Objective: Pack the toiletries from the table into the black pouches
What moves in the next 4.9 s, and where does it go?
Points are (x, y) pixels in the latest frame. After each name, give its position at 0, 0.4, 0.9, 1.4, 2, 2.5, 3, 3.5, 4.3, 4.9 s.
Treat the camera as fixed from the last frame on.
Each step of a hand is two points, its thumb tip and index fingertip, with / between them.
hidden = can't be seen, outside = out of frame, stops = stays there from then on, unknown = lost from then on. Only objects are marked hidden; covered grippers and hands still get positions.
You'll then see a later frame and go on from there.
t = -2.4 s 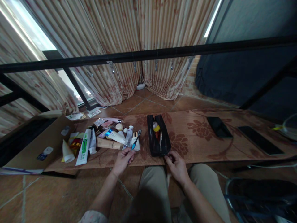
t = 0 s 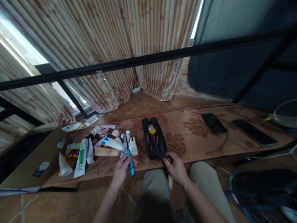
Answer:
blue toothbrush: (129, 155) (134, 126) (149, 130) (152, 138) (152, 138) (152, 138) (152, 138) (152, 138) hidden hidden
left hand: (132, 157)/(133, 157) (141, 132)/(139, 132) (151, 133)/(147, 130) (145, 129)/(142, 128) (157, 160)/(152, 152) (154, 160)/(150, 156) (153, 159)/(150, 158) (153, 158)/(150, 161) stops
right hand: (165, 158)/(164, 159) (165, 158)/(164, 158) (165, 158)/(164, 158) (166, 158)/(164, 154) (165, 158)/(164, 155) (158, 163)/(159, 159) (156, 160)/(157, 164) (158, 162)/(158, 167) stops

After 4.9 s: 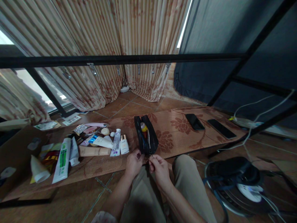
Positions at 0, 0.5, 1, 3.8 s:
black mesh pouch with toiletries: (146, 135) (146, 135) (146, 133) (184, 111)
left hand: (143, 155)/(142, 158) (143, 155)/(142, 158) (143, 155)/(143, 157) (182, 129)/(177, 116)
right hand: (151, 157)/(150, 163) (150, 154)/(151, 161) (149, 145)/(150, 150) (186, 126)/(187, 122)

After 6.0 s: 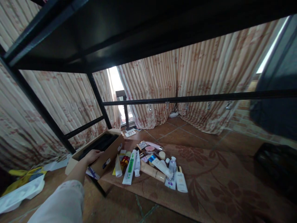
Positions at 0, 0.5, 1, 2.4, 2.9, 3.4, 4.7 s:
empty black mesh pouch: (100, 145) (104, 139) (159, 151) (241, 200) (240, 205) (234, 209) (235, 209)
left hand: (106, 151)/(103, 155) (93, 137)/(94, 138) (147, 158)/(150, 158) (232, 210)/(228, 208) (220, 210)/(217, 200) (211, 213)/(223, 204) (222, 220)/(216, 191)

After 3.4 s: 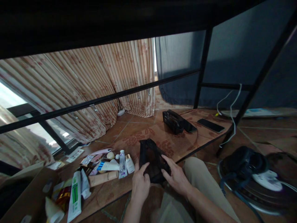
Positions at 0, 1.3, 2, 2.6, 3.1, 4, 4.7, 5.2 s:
empty black mesh pouch: (153, 160) (155, 160) (155, 155) (149, 155) (146, 159) (143, 146) stops
left hand: (144, 174)/(149, 162) (150, 172)/(145, 157) (148, 169)/(140, 156) (143, 172)/(135, 157) (140, 177)/(131, 160) (138, 151)/(135, 142) (136, 151)/(135, 148) (123, 161)/(122, 155)
right hand: (164, 170)/(160, 156) (168, 162)/(163, 161) (167, 153)/(169, 151) (159, 152)/(161, 148) (158, 156)/(160, 149) (148, 143)/(145, 144) (148, 155)/(148, 156) (150, 155)/(146, 159)

